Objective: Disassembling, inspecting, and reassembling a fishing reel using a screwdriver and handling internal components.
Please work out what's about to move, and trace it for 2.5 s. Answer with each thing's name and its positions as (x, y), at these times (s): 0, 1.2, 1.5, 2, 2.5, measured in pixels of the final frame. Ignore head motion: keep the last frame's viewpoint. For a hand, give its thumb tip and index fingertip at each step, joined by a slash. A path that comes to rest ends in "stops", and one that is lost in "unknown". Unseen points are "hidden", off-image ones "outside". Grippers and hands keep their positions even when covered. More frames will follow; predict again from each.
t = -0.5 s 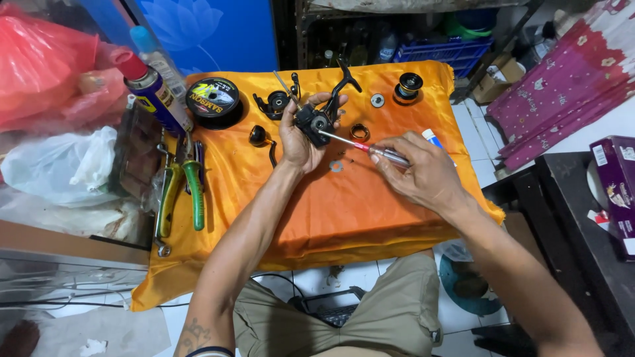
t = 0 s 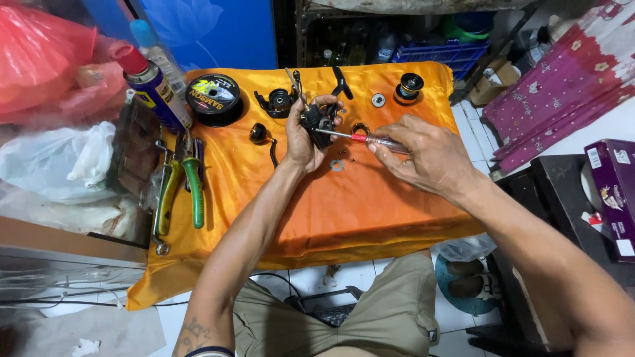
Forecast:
left hand: (301, 96)/(334, 97) (306, 97)/(330, 114) stops
right hand: (374, 146)/(374, 137) (380, 146)/(379, 133) (361, 140)/(368, 175) (370, 149)/(383, 144) (373, 150)/(374, 136)

